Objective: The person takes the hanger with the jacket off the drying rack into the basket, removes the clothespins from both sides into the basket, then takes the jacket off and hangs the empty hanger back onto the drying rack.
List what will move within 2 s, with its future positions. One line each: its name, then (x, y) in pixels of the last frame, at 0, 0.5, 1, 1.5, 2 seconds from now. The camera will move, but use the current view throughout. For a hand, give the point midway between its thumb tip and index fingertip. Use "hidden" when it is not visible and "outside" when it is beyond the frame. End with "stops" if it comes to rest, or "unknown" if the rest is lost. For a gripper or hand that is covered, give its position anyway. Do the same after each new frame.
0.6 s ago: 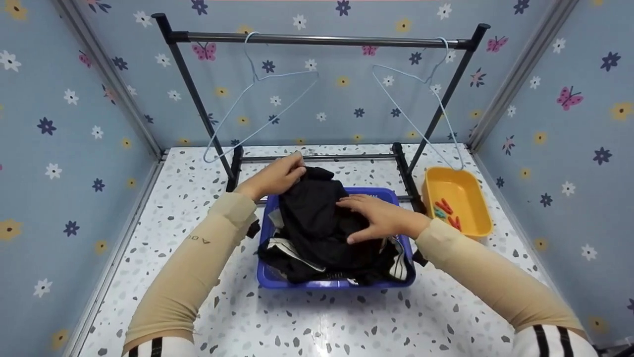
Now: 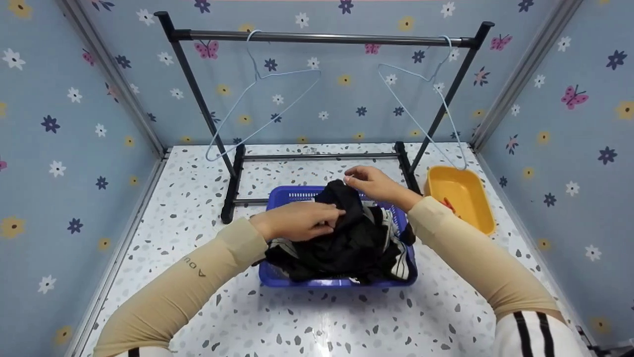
left hand: (324, 224) (325, 233) (323, 201) (322, 205) (320, 236)
right hand: (338, 173) (335, 177) (348, 165) (364, 209) (342, 228)

